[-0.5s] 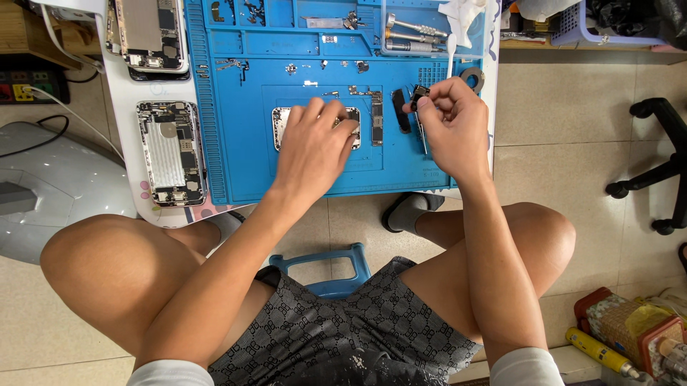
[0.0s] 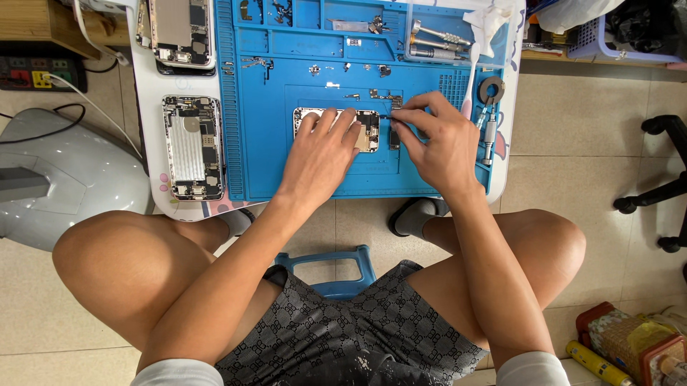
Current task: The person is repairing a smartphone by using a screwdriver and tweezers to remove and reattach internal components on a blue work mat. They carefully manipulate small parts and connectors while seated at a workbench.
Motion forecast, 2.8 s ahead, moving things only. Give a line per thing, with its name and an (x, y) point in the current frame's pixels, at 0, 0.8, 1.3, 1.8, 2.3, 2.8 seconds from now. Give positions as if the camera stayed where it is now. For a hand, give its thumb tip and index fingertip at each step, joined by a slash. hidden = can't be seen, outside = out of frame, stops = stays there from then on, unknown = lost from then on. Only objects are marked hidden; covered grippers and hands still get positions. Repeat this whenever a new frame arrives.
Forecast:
small black phone component: (391, 116) (366, 121) stops
right hand: (400, 117)/(394, 114) (378, 122)/(377, 123) (366, 129)/(367, 127) (368, 126)/(369, 125) (370, 130)/(368, 124) (372, 130)/(369, 127)

